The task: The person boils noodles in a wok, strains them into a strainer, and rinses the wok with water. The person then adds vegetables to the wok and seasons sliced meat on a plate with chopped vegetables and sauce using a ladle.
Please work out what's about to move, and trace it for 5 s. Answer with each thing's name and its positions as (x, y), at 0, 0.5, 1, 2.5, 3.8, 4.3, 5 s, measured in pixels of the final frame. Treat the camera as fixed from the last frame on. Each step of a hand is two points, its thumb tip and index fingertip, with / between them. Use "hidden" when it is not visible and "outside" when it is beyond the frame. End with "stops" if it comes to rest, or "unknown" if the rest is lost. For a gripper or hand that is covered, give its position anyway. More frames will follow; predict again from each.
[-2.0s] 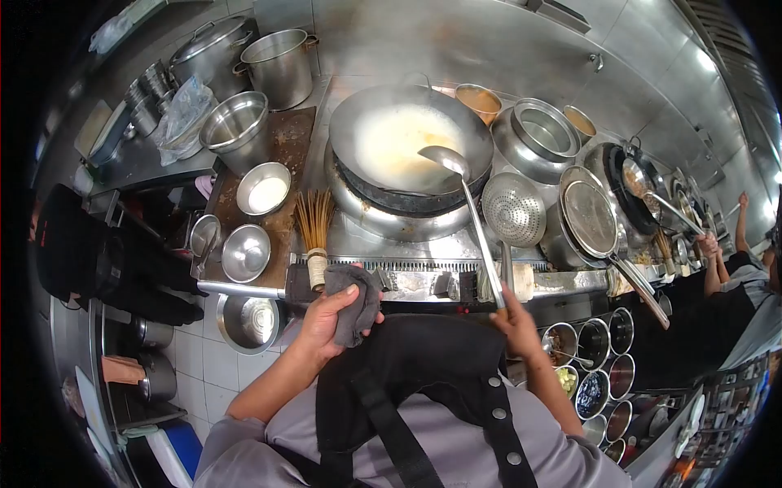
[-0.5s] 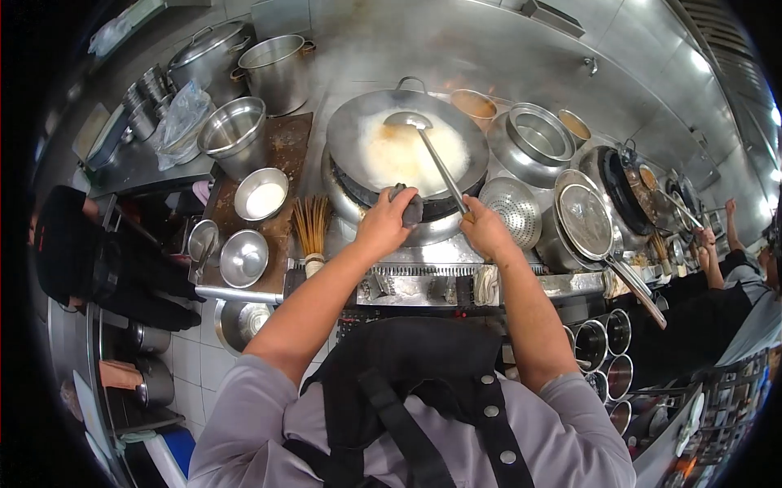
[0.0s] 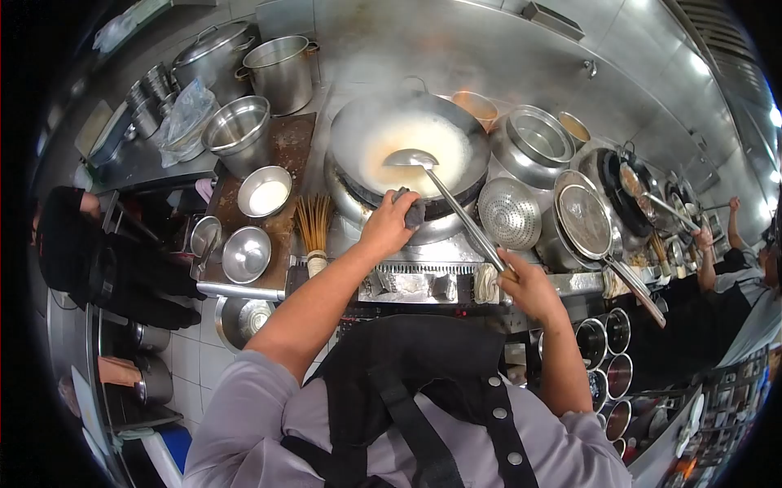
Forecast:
long steel ladle with wooden grip: (457, 207) (469, 216) (459, 175) (468, 180) (442, 182) (443, 187) (441, 177)
dark gray cloth: (412, 210) (417, 209) (394, 220) (333, 302) (332, 309) (327, 308) (336, 300)
left hand: (416, 225)/(417, 193) (423, 223)/(421, 193) (405, 231)/(397, 197) (333, 287)/(332, 283) (333, 293)/(331, 287) (326, 293)/(324, 286) (336, 284)/(334, 277)
right hand: (503, 278)/(504, 250) (521, 289)/(519, 261) (466, 227)/(472, 210) (468, 224)/(478, 204) (445, 228)/(452, 210) (443, 232)/(452, 215) (461, 208)/(460, 199)

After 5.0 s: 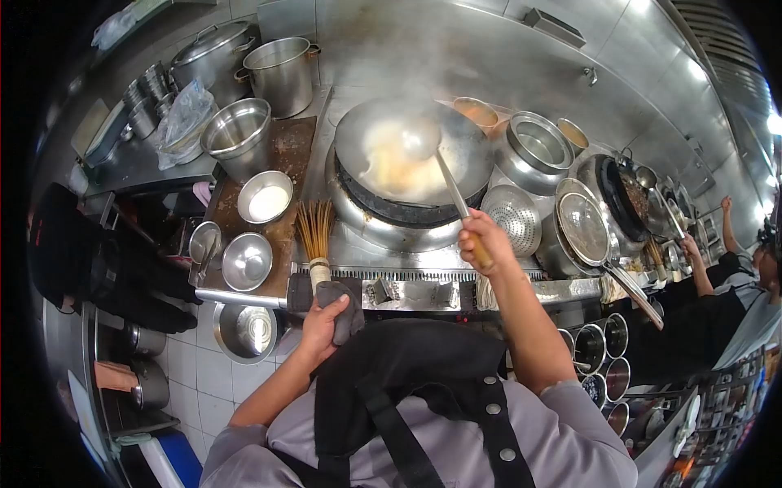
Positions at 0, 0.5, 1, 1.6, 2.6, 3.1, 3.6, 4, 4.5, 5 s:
long steel ladle with wooden grip: (452, 189) (492, 195) (506, 292) (520, 315) (524, 246) (465, 188) (463, 162) (461, 177) (480, 174) (471, 180)
dark gray cloth: (342, 310) (327, 304) (329, 316) (343, 346) (347, 325) (335, 290) (336, 297) (344, 296) (351, 291) (350, 289)
left hand: (342, 294)/(340, 287) (330, 288)/(329, 281) (334, 301)/(336, 297) (343, 324)/(348, 322) (343, 300)/(351, 303) (335, 268)/(342, 272) (328, 276)/(336, 277) (338, 273)/(343, 275) (349, 269)/(354, 272) (349, 268)/(355, 271)
right hand: (469, 219)/(467, 209) (497, 272)/(511, 243) (499, 360)/(515, 336) (471, 426)/(476, 419) (535, 346)/(547, 313) (494, 257)/(499, 231) (469, 207)/(475, 191) (497, 230)/(495, 213) stops

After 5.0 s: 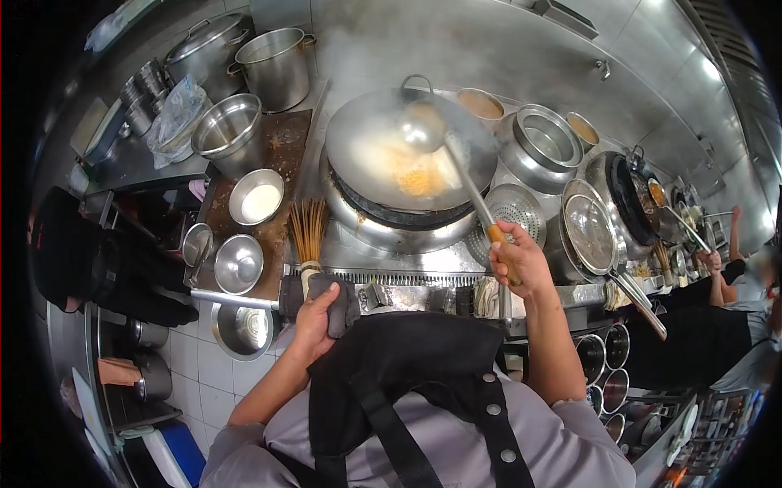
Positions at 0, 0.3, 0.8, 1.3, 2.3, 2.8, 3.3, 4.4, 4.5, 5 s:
black wok: (407, 149) (407, 149) (407, 149) (407, 149) (407, 149) (407, 149) (412, 152) (411, 174) (420, 177) (436, 188)
long steel ladle with wooden grip: (468, 185) (472, 192) (481, 218) (460, 202) (579, 160) (574, 180) (509, 220) (519, 240) (496, 251) (467, 259)
dark gray cloth: (335, 303) (338, 301) (340, 300) (356, 295) (392, 243) (358, 251) (394, 212) (409, 255) (413, 261) (427, 289)
left hand: (334, 281)/(341, 283) (340, 281)/(344, 282) (343, 280)/(348, 281) (360, 274)/(365, 275) (407, 242)/(390, 209) (333, 221)/(360, 227) (393, 190)/(395, 194) (412, 233)/(413, 233) (419, 241)/(420, 239) (433, 264)/(432, 264)
right hand: (495, 242)/(496, 221) (494, 248)/(498, 227) (482, 325)/(493, 295) (506, 279)/(506, 245) (586, 165)/(588, 169) (620, 214)/(614, 214) (555, 266)/(543, 250) (524, 343)/(530, 308) (514, 346)/(520, 310) (514, 345)/(514, 304)

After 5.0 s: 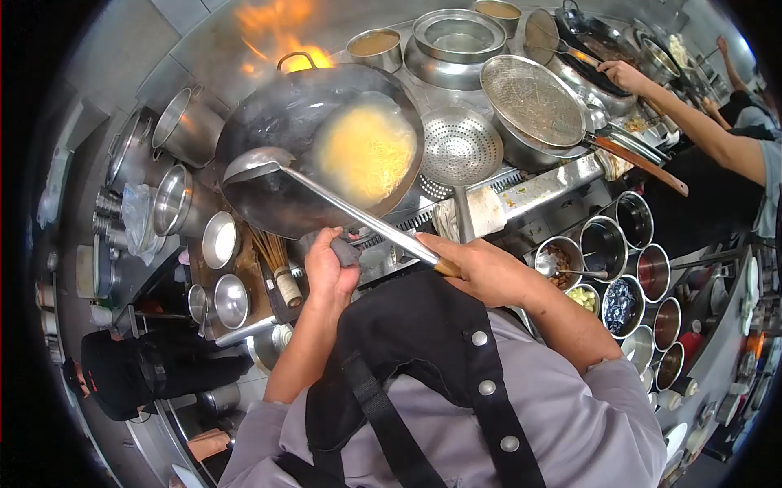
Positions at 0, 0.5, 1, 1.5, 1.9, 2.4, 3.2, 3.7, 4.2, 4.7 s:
black wok: (320, 151) (338, 132) (343, 121) (346, 102) (319, 111) (315, 128) stops
long steel ladle with wooden grip: (346, 207) (384, 185) (402, 170) (418, 145) (423, 174) (466, 23) (407, 66) (416, 101) (495, 70) (496, 41)
dark gray cloth: (343, 251) (355, 239) (355, 224) (342, 207) (308, 210) (299, 197) (289, 242) (305, 266) (422, 230) (455, 149)
perforated steel strainer: (459, 146) (459, 146) (459, 146) (459, 146) (459, 146) (459, 146) (459, 146) (459, 146) (459, 146) (449, 104)
left hand: (337, 225)/(338, 225) (355, 216)/(346, 208) (363, 202)/(350, 194) (356, 193)/(338, 181) (311, 192)/(299, 185) (288, 178)/(292, 179) (281, 226)/(288, 219) (292, 247)/(304, 243) (428, 224)/(443, 211) (467, 145)/(460, 132)
right hand: (446, 277)/(421, 230) (473, 276)/(453, 224) (485, 270)/(467, 216) (489, 268)/(478, 211) (528, 230)/(496, 187) (486, 49)/(486, 44) (472, 63)/(465, 69) (483, 140)/(469, 120) (530, 130)/(530, 104) (508, 37)/(508, 39)

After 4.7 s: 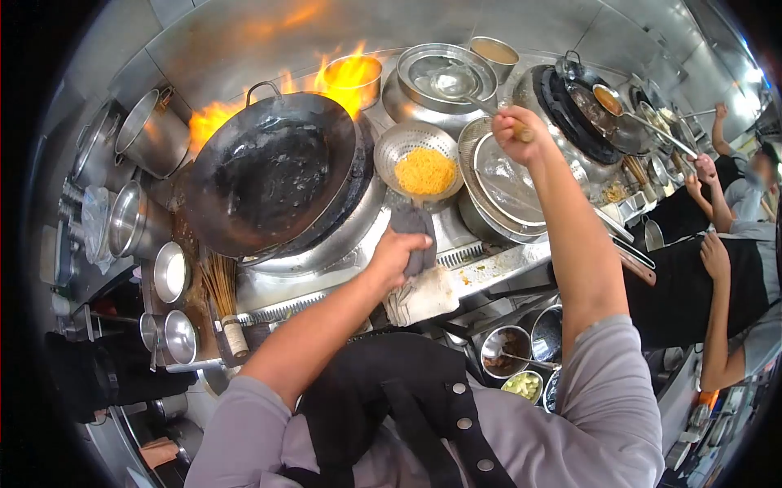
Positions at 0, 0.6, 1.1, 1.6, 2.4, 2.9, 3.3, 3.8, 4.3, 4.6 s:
long steel ladle with wooden grip: (486, 110) (527, 127) (493, 108) (519, 142) (497, 110) (523, 143) (507, 161) (461, 260) (448, 306) (447, 302)
dark gray cloth: (414, 238) (409, 208) (404, 211) (403, 212) (399, 212) (397, 213) (399, 214) (398, 277) (406, 322) (353, 325)
perforated steel strainer: (419, 161) (421, 145) (421, 145) (418, 145) (420, 144) (419, 144) (419, 146) (414, 186) (417, 217) (413, 215)
left hand: (427, 237)/(423, 216) (421, 207)/(419, 201) (418, 206)/(410, 198) (417, 204)/(413, 199) (410, 203)/(411, 201) (412, 203)/(409, 200) (410, 202)/(413, 202) (412, 277)/(402, 248) (419, 326)/(423, 307) (346, 298)/(366, 303)
right hand: (501, 107)/(501, 110) (570, 160)/(559, 142) (513, 111)/(510, 115) (568, 158)/(561, 155) (536, 118)/(535, 125) (568, 168)/(558, 158) (546, 229)/(540, 188) (504, 348)/(506, 303) (485, 399)/(490, 360) (481, 398)/(483, 366)

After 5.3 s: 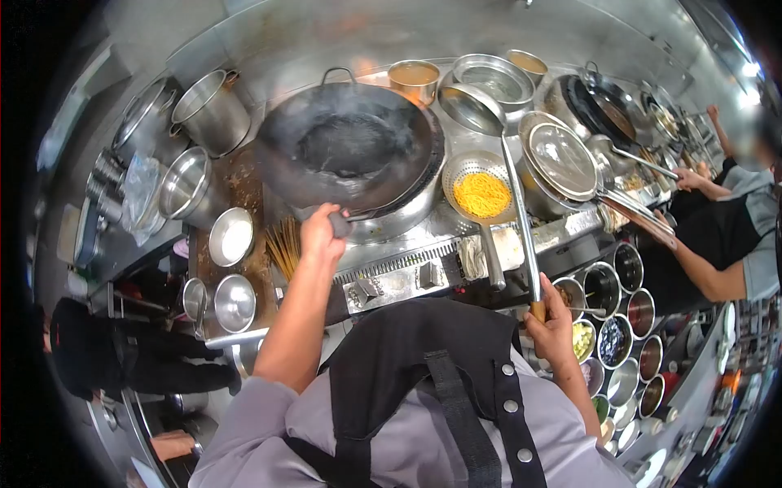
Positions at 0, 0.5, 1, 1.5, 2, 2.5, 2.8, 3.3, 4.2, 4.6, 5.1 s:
black wok: (346, 148) (329, 128) (402, 141) (411, 141) (352, 130) (355, 142) stops
long steel ladle with wooden grip: (517, 195) (496, 179) (496, 202) (497, 204) (478, 244) (252, 121) (185, 205) (382, 127) (574, 479) (579, 455) (593, 366)
dark gray cloth: (338, 224) (299, 216) (325, 243) (326, 240) (324, 230) (346, 210) (264, 312) (301, 300) (484, 257) (468, 262) (493, 208)
perforated steel strainer: (480, 188) (480, 188) (480, 188) (480, 188) (480, 188) (480, 188) (480, 188) (480, 188) (490, 200) (477, 198) (511, 142)
left hand: (337, 202)/(333, 200) (309, 202)/(296, 188) (335, 243)/(308, 213) (338, 242)/(315, 212) (334, 218)/(313, 200) (329, 194)/(330, 194) (255, 297)/(255, 291) (304, 294)/(312, 268) (497, 249)/(498, 242) (481, 267)/(486, 251) (505, 215)/(519, 199)
right hand: (530, 314)/(543, 274) (529, 306)/(537, 263) (520, 303)/(526, 263) (514, 306)/(524, 267) (547, 310)/(532, 278) (320, 209)/(312, 150) (210, 230)/(207, 201) (413, 249)/(424, 191) outside outside (531, 456)/(567, 428)

